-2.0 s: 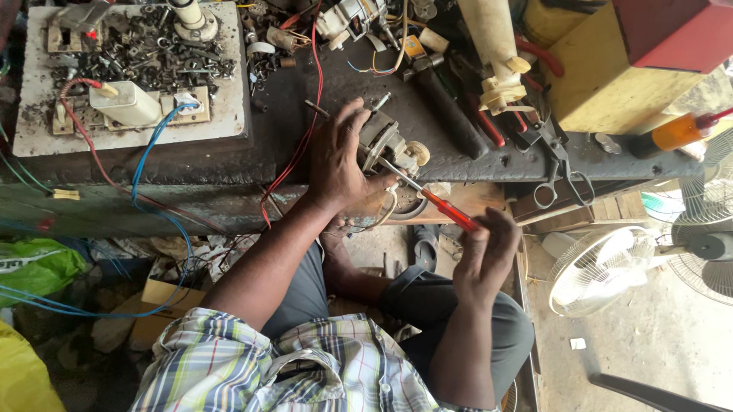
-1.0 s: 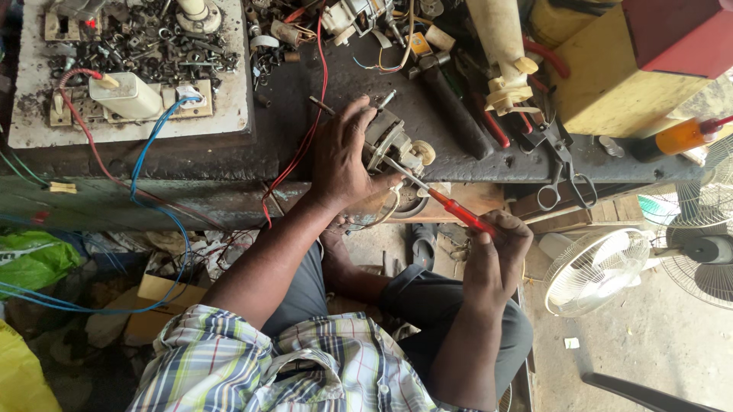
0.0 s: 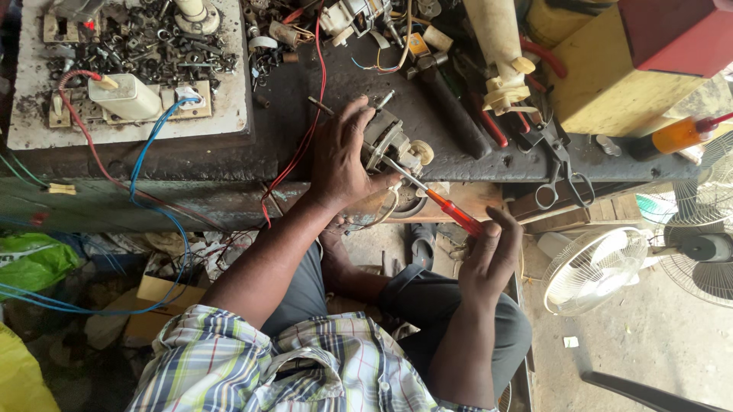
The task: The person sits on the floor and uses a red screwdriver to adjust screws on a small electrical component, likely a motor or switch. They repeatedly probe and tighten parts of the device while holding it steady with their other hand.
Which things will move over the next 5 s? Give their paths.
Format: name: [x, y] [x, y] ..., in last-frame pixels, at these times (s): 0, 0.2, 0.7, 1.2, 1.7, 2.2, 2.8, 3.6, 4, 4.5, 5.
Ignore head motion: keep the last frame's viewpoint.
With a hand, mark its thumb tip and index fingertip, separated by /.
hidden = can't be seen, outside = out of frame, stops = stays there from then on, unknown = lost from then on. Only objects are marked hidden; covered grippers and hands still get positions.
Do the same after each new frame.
right hand: [493, 226]/[492, 213] [484, 230]/[500, 216] [490, 229]/[496, 217] [494, 231]/[491, 216] [489, 230]/[498, 214] [480, 233]/[500, 216] [479, 234]/[500, 219] [479, 229]/[498, 213] [481, 234]/[502, 218] [486, 230]/[498, 215] [493, 227]/[495, 212]

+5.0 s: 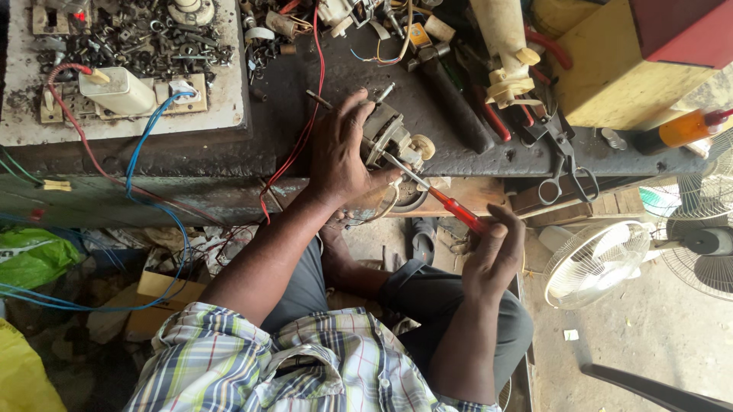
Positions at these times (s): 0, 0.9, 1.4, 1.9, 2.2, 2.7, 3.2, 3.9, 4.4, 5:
right hand: [494, 223]/[496, 208] [491, 229]/[501, 217] [493, 225]/[493, 211] [477, 228]/[511, 207] [494, 226]/[497, 213] [487, 226]/[502, 209] [483, 230]/[505, 212] [480, 228]/[503, 209] [482, 235]/[505, 219] [483, 232]/[504, 220]

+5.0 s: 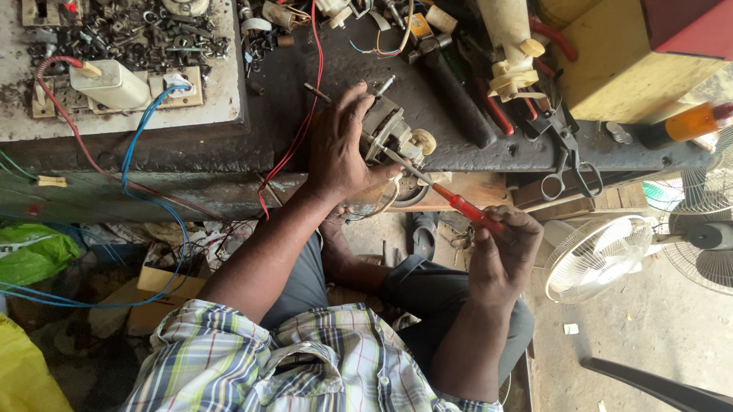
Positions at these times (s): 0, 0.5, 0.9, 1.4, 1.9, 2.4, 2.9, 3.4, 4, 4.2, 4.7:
red-handled screwdriver: [443, 192] [442, 191] [443, 192] [444, 191] [444, 192] [472, 198] [449, 214] [444, 216] [437, 217] stops
small metal fan motor: [380, 125] [379, 124] [380, 125] [380, 125] [379, 124] [379, 130] [401, 129] stops
left hand: [405, 168]/[365, 95] [405, 168]/[365, 94] [403, 169]/[364, 95] [405, 168]/[366, 95] [403, 168]/[365, 94] [395, 167]/[389, 111] [395, 151]/[403, 140] [395, 150]/[405, 138] [390, 141]/[396, 132] [394, 144]/[395, 135] [399, 144]/[399, 136]
right hand: [486, 228]/[508, 216] [491, 220]/[497, 207] [483, 220]/[504, 204] [482, 226]/[508, 208] [486, 226]/[508, 213] [512, 228]/[514, 220] [486, 237]/[485, 231] [480, 239]/[480, 233] [473, 237]/[474, 231] stops

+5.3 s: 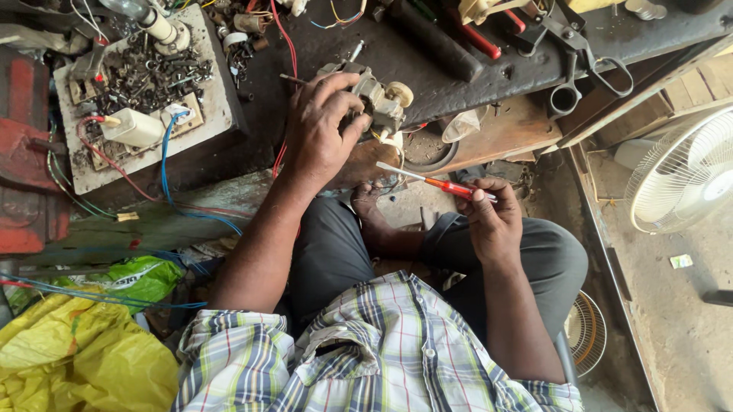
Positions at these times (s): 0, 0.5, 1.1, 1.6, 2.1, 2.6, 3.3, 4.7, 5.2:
left hand: [365, 119]/[358, 108] [358, 118]/[354, 107] [364, 131]/[356, 105] [369, 128]/[362, 103] [366, 127]/[361, 104] [373, 125]/[358, 104] [366, 128]/[363, 100] [373, 99]/[377, 99] [192, 62]/[187, 53]

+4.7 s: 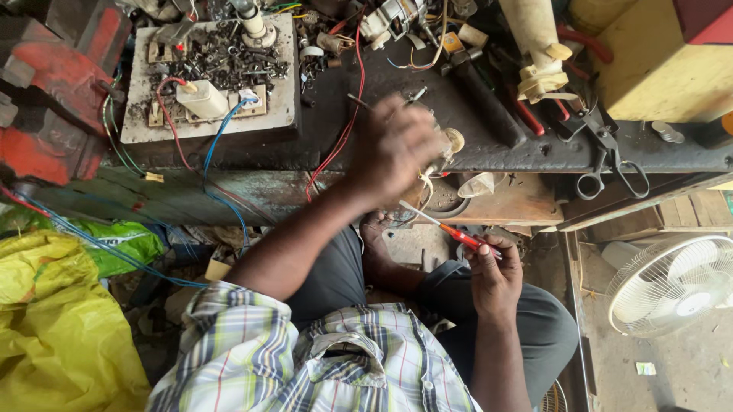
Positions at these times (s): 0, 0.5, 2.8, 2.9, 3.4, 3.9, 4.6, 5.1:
red-handled screwdriver: [450, 230] [448, 231] [427, 239] [428, 239] [427, 242] stops
small metal fan motor: [415, 132] [415, 132] [421, 52] [414, 68] [430, 114] [448, 115] [436, 122] [436, 122]
left hand: [436, 141]/[439, 142] [274, 64]/[272, 56] [443, 60]/[409, 32] [438, 83]/[395, 41] [447, 147]/[428, 105] [450, 154]/[461, 118] [410, 176]/[409, 163] [366, 125]/[368, 129]
right hand: [484, 249]/[488, 241] [483, 251]/[487, 242] [457, 252]/[460, 245] [456, 253]/[458, 245] [450, 257]/[453, 248] stops

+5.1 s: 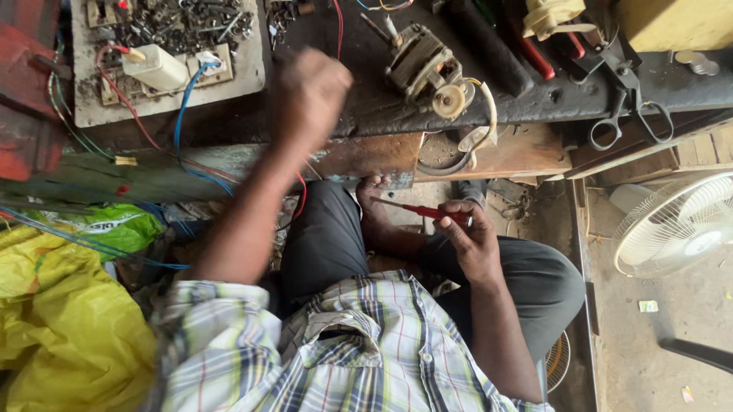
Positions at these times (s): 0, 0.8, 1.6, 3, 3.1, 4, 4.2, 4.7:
red-handled screwdriver: [418, 209] [422, 203] [419, 208] [442, 210] [452, 199] [511, 178] [489, 179] [496, 180]
small metal fan motor: [424, 66] [424, 66] [403, 54] [376, 72] [393, 79] [388, 101] [394, 95] [391, 95]
left hand: [338, 78]/[341, 83] [367, 58]/[344, 23] [393, 4]/[397, 10] [337, 41]/[344, 30] [354, 56]/[356, 33] [365, 137]/[362, 64] [341, 97]/[339, 45] [409, 145]/[390, 49]
right hand: [444, 220]/[446, 210] [441, 227]/[448, 216] [439, 229]/[446, 217] [471, 242]/[480, 230] [480, 235]/[490, 224] [508, 223]/[525, 208] [497, 217]/[508, 203] [503, 222]/[517, 202]

